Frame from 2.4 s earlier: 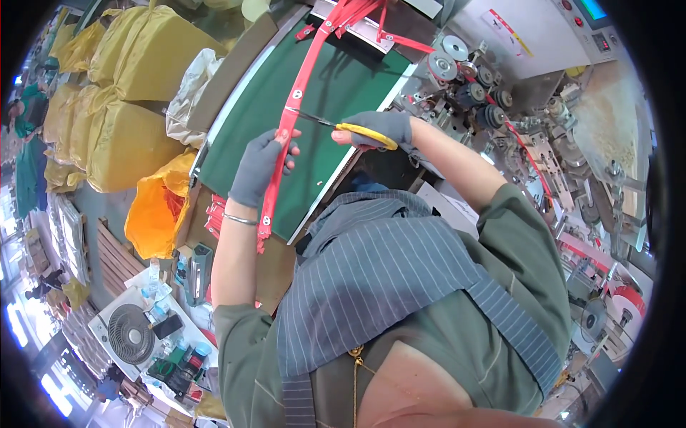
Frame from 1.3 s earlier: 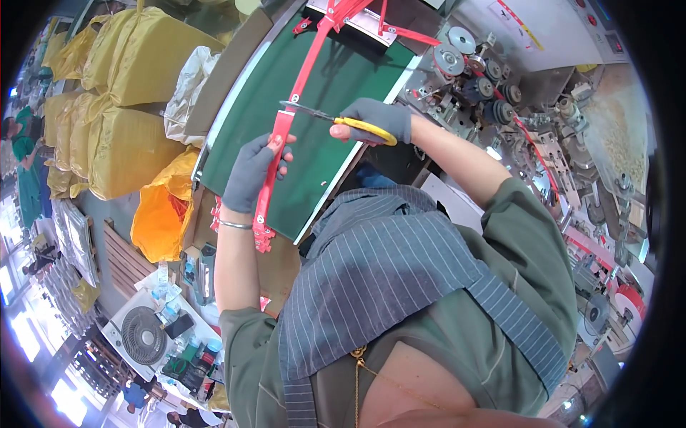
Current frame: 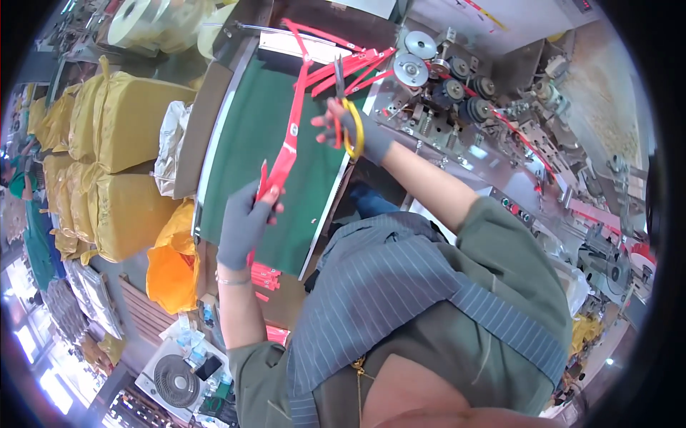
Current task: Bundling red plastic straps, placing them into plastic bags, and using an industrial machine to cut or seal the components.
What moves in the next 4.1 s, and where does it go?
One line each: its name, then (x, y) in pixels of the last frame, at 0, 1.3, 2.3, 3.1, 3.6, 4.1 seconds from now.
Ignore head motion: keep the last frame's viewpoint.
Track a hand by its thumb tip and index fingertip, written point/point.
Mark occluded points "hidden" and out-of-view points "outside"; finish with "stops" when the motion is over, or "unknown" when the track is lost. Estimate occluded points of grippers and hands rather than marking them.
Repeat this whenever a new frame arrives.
yellow and red handled scissors: (344, 107) (290, 274) (358, 239) (326, 249) (317, 252) (360, 241)
long continuous red plastic strap: (301, 86) (274, 232) (328, 151) (315, 201) (317, 201) (340, 164)
cut red plastic strap pieces: (257, 214) (256, 314) hidden hidden hidden hidden
left hand: (273, 189)/(279, 192) (257, 299)/(260, 289) (273, 218)/(266, 213) (275, 252)/(279, 254) (273, 256)/(278, 256) (301, 206)/(291, 193)
right hand: (328, 103)/(326, 117) (286, 289)/(304, 280) (349, 250)/(363, 246) (316, 260)/(331, 260) (307, 266)/(329, 265) (351, 250)/(364, 249)

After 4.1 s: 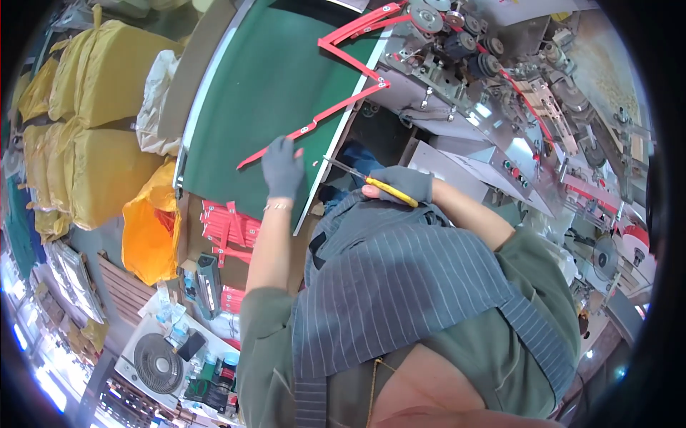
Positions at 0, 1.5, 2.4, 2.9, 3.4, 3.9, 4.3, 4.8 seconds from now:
yellow and red handled scissors: (373, 182) (382, 181) (363, 168) (329, 189) (310, 192) (358, 194) (360, 155) (269, 189)
long continuous red plastic strap: (348, 102) (324, 73) (327, 67) (254, 64) (255, 90) (257, 70) (258, 96) (283, 168)
short red plastic strap piece: hidden hidden hidden (255, 212) (251, 236) (222, 247) stops
left hand: (300, 151)/(290, 135) (273, 152)/(257, 136) (247, 145)/(254, 153) (263, 176)/(266, 172) (247, 193)/(250, 194) (239, 188)/(224, 174) (283, 153)/(279, 149) (252, 236)/(258, 231)
right hand: (365, 190)/(375, 193) (376, 194)/(386, 190) (358, 179)/(360, 178) (321, 208)/(327, 196) (302, 218)/(322, 197) (350, 211)/(368, 194) (347, 162)/(353, 161) (247, 187)/(257, 201)

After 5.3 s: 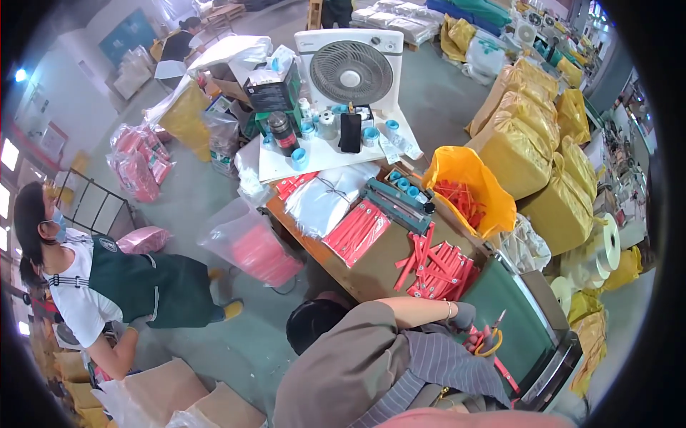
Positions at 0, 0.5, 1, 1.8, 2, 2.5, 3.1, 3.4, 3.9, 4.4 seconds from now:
yellow and red handled scissors: (490, 337) (490, 346) (486, 349) (487, 365) (482, 377) (460, 387) (374, 371) (265, 363) (230, 324) (235, 274)
long continuous red plastic strap: (497, 364) (500, 370) (500, 372) (500, 374) (498, 369) (479, 335) (493, 348) stops
left hand: (463, 330)/(459, 331) (459, 337)/(457, 340) (460, 340)/(455, 344) (459, 352)/(455, 356) (458, 354)/(454, 354) (434, 321)/(437, 313) (282, 357)/(281, 352) (220, 367)/(218, 366) (213, 359)/(216, 358) (199, 315)/(201, 317)
right hand: (492, 325)/(480, 335) (493, 335)/(481, 344) (490, 339)/(476, 347) (491, 354)/(477, 363) (484, 367)/(472, 374) (465, 378)/(453, 385) (380, 360)/(369, 370) (257, 356)/(263, 366) (221, 318)/(229, 329) (228, 268)/(234, 279)

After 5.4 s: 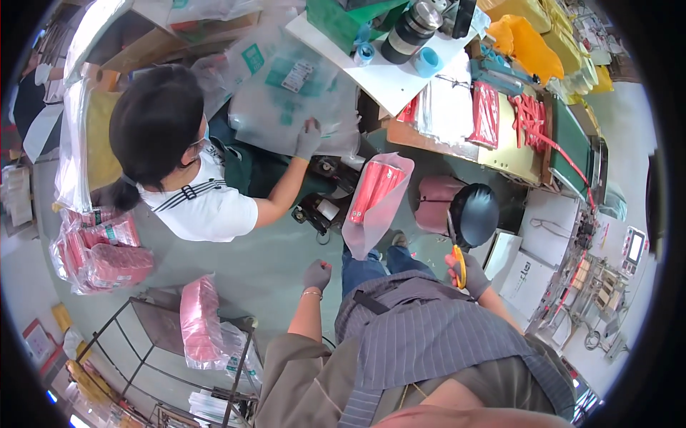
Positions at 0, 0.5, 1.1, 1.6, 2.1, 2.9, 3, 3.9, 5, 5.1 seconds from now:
yellow and red handled scissors: (459, 260) (459, 265) (453, 277) (452, 277) (471, 305) (530, 325) (536, 315) (582, 240) (581, 182) (582, 180)
left hand: (329, 266)/(324, 265) (334, 259)/(329, 259) (334, 255)/(329, 253) (332, 257)/(326, 257) (362, 277)/(354, 276) (461, 240)/(454, 239) (470, 234)/(463, 234) (535, 175)/(529, 174) (583, 155)/(581, 157) (584, 155)/(581, 157)
right hand: (447, 258)/(449, 263) (450, 265)/(451, 271) (444, 278)/(447, 283) (444, 280)/(447, 278) (467, 309)/(467, 303) (535, 325)/(526, 319) (541, 314)/(533, 309) (586, 238)/(579, 235) (586, 184)/(576, 184) (587, 183)/(576, 182)

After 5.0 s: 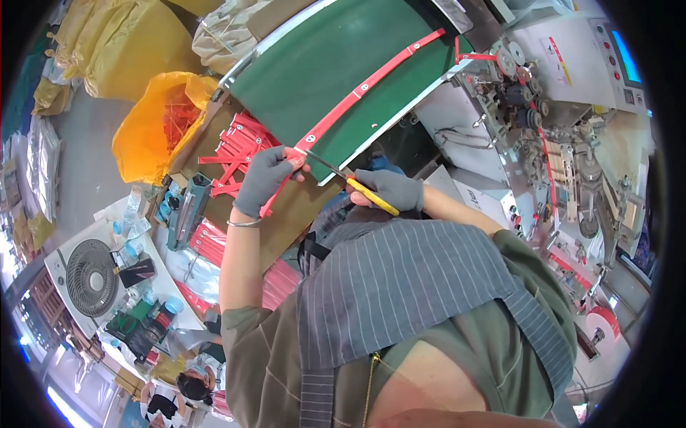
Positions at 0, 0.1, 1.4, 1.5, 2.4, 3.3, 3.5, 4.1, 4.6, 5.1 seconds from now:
yellow and red handled scissors: (354, 184) (348, 183) (406, 168) (411, 165) (392, 121) (454, 125) (452, 112) (409, 106) (427, 123) (453, 121)
long continuous red plastic strap: (362, 89) (363, 87) (381, 67) (375, 72) (395, 58) (408, 48) (400, 17) (421, 42) (415, 44) (428, 50)
bunch of cut red plastic straps: hidden hidden hidden hidden (328, 131) (346, 79) (344, 82) (335, 105) (340, 102) (367, 84)
left hand: (299, 159)/(303, 162) (299, 158)/(303, 161) (333, 113)/(324, 106) (341, 106)/(331, 100) (354, 99)/(354, 103) (398, 66)/(384, 64) (374, 64)/(370, 70) (369, 73)/(367, 81) (358, 62)/(353, 68) (382, 60)/(375, 64)
right hand: (351, 200)/(353, 190) (347, 200)/(348, 189) (399, 177)/(404, 182) (404, 174)/(409, 179) (383, 130)/(382, 134) (445, 127)/(443, 143) (445, 118)/(443, 128) (402, 118)/(397, 120) (420, 131)/(421, 145) (444, 125)/(440, 139)

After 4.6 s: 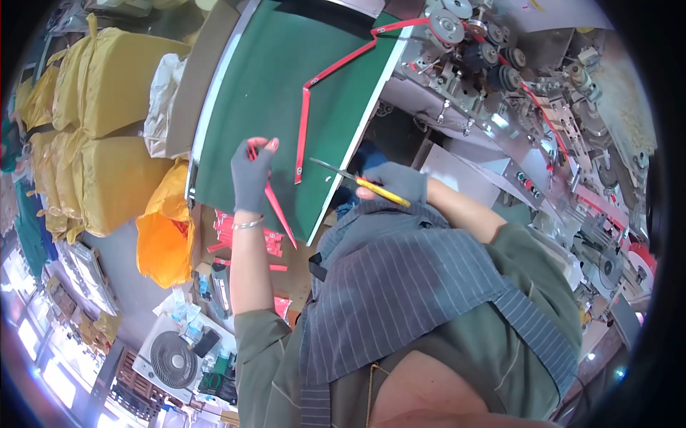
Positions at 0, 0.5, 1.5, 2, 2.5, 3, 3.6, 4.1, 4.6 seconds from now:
yellow and red handled scissors: (362, 183) (400, 149) (368, 146) (426, 122) (389, 84) (379, 71) (523, 181) (545, 165) (545, 165)
long continuous red plastic strap: (322, 76) (342, 68) (366, 49) (386, 30) (383, 35) (385, 36) (385, 36) (378, 14) (382, 9)
bunch of cut red plastic straps: (273, 199) (296, 150) (277, 173) (361, 38) (326, 48) (323, 45) (319, 104) stops
left hand: (271, 143)/(272, 148) (301, 108)/(298, 113) (295, 124)/(297, 125) (369, 42)/(356, 46) (353, 40)/(351, 44) (351, 39)/(350, 44) (371, 34)/(366, 17) (383, 14)/(385, 12) (387, 7)/(384, 4)
right hand: (358, 196)/(372, 195) (390, 161)/(395, 171) (358, 157)/(366, 168) (413, 132)/(414, 150) (378, 102)/(378, 99) (364, 83)/(369, 89) (515, 176)/(512, 182) (501, 187)/(510, 181) (504, 189)/(512, 180)

